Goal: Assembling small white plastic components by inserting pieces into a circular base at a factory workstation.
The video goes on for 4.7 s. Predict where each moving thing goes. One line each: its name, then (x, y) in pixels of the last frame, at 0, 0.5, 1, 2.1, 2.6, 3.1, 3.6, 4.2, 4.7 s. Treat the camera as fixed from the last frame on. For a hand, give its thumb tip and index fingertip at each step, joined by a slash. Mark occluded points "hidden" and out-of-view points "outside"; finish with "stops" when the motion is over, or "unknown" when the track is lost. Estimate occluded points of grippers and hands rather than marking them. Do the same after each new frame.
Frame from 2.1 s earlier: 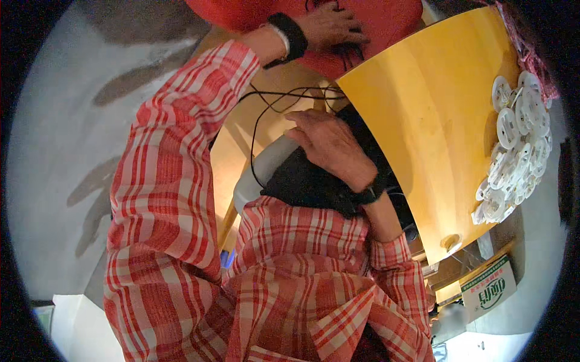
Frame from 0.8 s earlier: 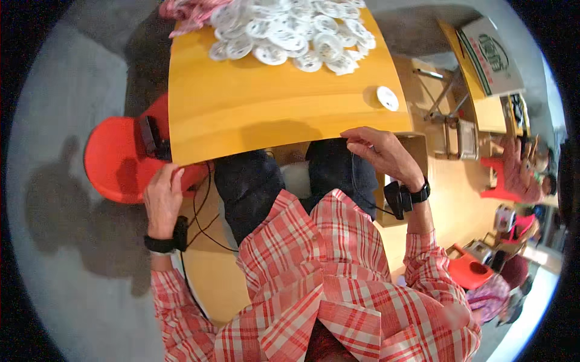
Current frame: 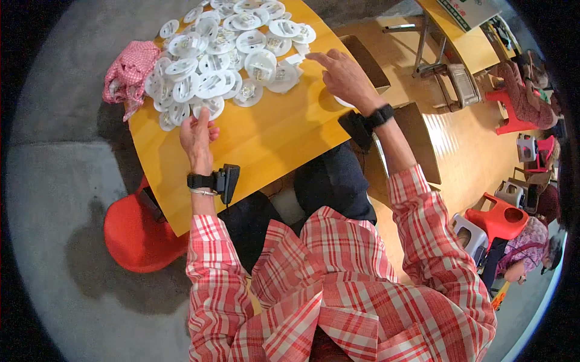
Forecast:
white round plastic base (first): (208, 107) (233, 131) (227, 128) (233, 126) stops
white rectangular battery cover (first): (295, 60) (297, 61) (257, 116) (254, 125) (250, 127) (247, 129) (240, 121) stops
left hand: (203, 110)/(202, 119) (229, 137)/(222, 134) (233, 135)/(217, 121) (236, 137)/(222, 121) (237, 136)/(224, 121) stops
right hand: (322, 70)/(314, 60) (308, 63)/(305, 58) (267, 123)/(258, 111) (260, 125)/(257, 119) (259, 128)/(255, 122) (253, 122)/(250, 118) (249, 119)/(248, 113) (246, 123)/(245, 113) (246, 115)/(245, 111)

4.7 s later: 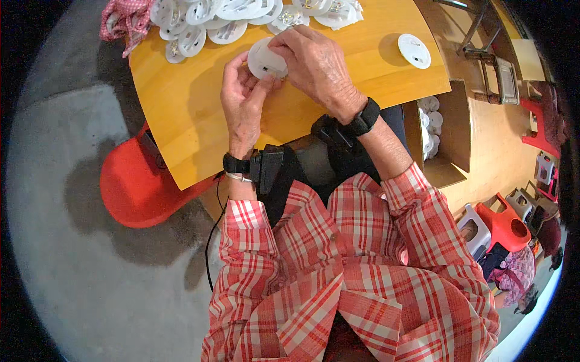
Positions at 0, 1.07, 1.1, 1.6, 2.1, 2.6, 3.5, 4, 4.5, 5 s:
white round plastic base (first): (268, 60) (266, 65) (264, 67) (264, 67) (261, 69) (262, 71) (259, 64) (253, 66) stops
white rectangular battery cover (first): (272, 58) (266, 64) (264, 65) (264, 67) (262, 68) (263, 69) (259, 63) (252, 66) stops
left hand: (272, 74)/(255, 53) (264, 69)/(253, 54) (261, 68)/(251, 55) (250, 65)/(246, 57) (254, 63)/(253, 56) (256, 65)/(251, 58) (231, 59)/(243, 53) (213, 69)/(246, 53) (215, 73)/(246, 58) (203, 76)/(249, 58)
right hand: (283, 50)/(282, 45) (284, 73)/(277, 57) (282, 72)/(275, 57) (277, 66)/(284, 55) (266, 66)/(279, 62) (267, 63)/(280, 61) (268, 66)/(275, 50) (263, 70)/(256, 58) (260, 82)/(254, 66) (261, 77)/(256, 59)

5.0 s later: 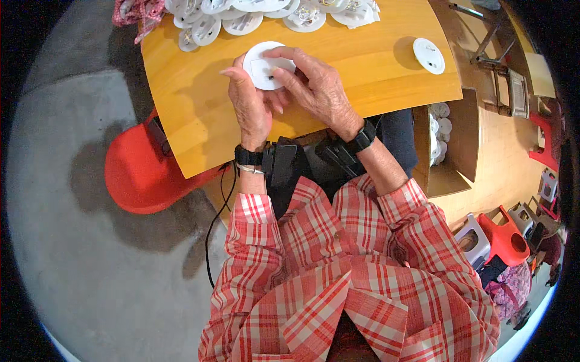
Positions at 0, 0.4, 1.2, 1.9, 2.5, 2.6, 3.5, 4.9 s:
white round plastic base (first): (269, 65) (271, 67) (274, 66) (277, 63) (259, 67) (257, 69) (269, 64) hidden
left hand: (219, 70)/(265, 54) (219, 72)/(266, 56) (225, 77)/(265, 52) (228, 67)/(269, 51) (251, 52)/(252, 57) (253, 52)/(251, 58) (254, 51)/(261, 61) (337, 30)/outside
right hand: (277, 75)/(273, 56) (288, 69)/(278, 57) (290, 74)/(282, 60) (292, 71)/(283, 57) (297, 57)/(283, 49) (294, 59)/(282, 51) (289, 62)/(291, 56) (444, 141)/(441, 142)

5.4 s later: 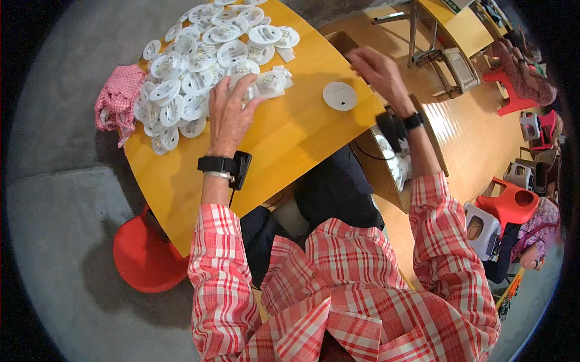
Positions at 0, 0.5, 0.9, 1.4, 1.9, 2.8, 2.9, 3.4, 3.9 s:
white round plastic base (second): (244, 73) (223, 147) (232, 145) (235, 143) (237, 146) (241, 144) (242, 143) stops
white rectangular battery cover (second): (285, 53) (286, 50) (288, 58) (248, 124) (253, 140) (254, 138) (254, 139) (245, 138) (241, 142)
left hand: (259, 102)/(253, 75) (194, 156)/(220, 132) (204, 153)/(229, 131) (207, 151)/(231, 129) (207, 152)/(235, 135) (210, 152)/(232, 129) (211, 151)/(236, 130) stops
right hand: (357, 60)/(354, 59) (287, 57)/(302, 50) (294, 59)/(305, 51) (264, 123)/(261, 113) (266, 138)/(265, 127) (269, 138)/(268, 129) (269, 137)/(269, 129) (262, 134)/(262, 126) (256, 140)/(257, 130)

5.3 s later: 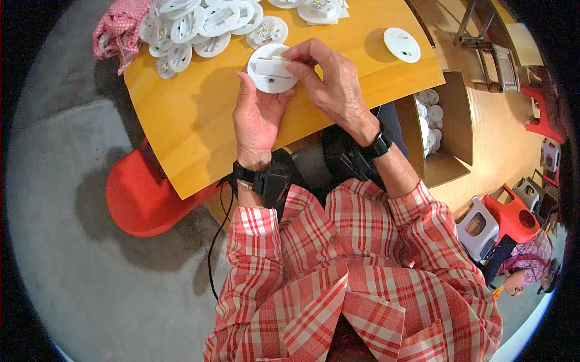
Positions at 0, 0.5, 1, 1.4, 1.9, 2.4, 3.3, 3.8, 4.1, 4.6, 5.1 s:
white round plastic base (second): (273, 69) (272, 70) (271, 71) (273, 73) (276, 82) (270, 92) (272, 91) (275, 90) (274, 89) (282, 87) (443, 117)
white rectangular battery cover (second): (273, 68) (272, 69) (272, 71) (273, 72) (277, 81) (272, 92) (273, 90) (276, 90) (274, 89) (283, 86) (443, 117)
left hand: (235, 72)/(264, 52) (234, 74)/(265, 56) (228, 76)/(261, 56) (230, 76)/(266, 55) (243, 73)/(267, 55) (255, 77)/(261, 65) (254, 80)/(265, 77) (261, 76)/(269, 78) (262, 77)/(268, 79) (281, 74)/(279, 68) (283, 41)/(274, 19)
right hand: (291, 65)/(293, 58) (296, 70)/(294, 62) (303, 72)/(291, 61) (293, 76)/(294, 63) (305, 90)/(292, 74) (289, 89)/(292, 80) (282, 86)/(291, 83) (285, 94)/(292, 79) (286, 89)/(292, 76) (306, 86)/(308, 78) (444, 121)/(441, 123)

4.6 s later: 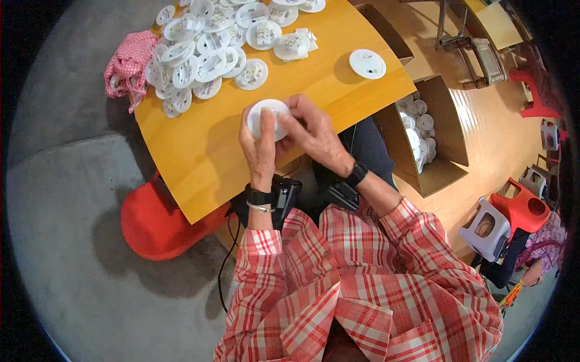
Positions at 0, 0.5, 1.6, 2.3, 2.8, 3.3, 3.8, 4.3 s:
white round plastic base (second): (269, 120) (432, 124) hidden hidden hidden hidden hidden hidden
white rectangular battery cover (second): (270, 119) (432, 124) hidden hidden hidden hidden hidden hidden
white round plastic base (third): (251, 74) (255, 69) (241, 118) (239, 126) (242, 123) (243, 129) (243, 119) (250, 117)
white round plastic base (fourth): (290, 47) (290, 47) (289, 46) (250, 79) stops
white rectangular battery cover (third): hidden hidden hidden hidden (294, 52) (270, 98) (270, 101) (267, 102)
left hand: (266, 109)/(266, 103) (268, 78)/(257, 59) (244, 118)/(237, 110) (221, 138)/(225, 119) (225, 134)/(226, 113) (212, 135)/(227, 109) (229, 127)/(233, 106) (225, 128)/(235, 103)
right hand: (288, 117)/(291, 109) (434, 128)/(431, 130) (292, 47)/(295, 33) (292, 54)/(295, 39) (296, 56)/(298, 43) (278, 92)/(276, 91) (282, 102)/(277, 93) (280, 103)/(280, 97)

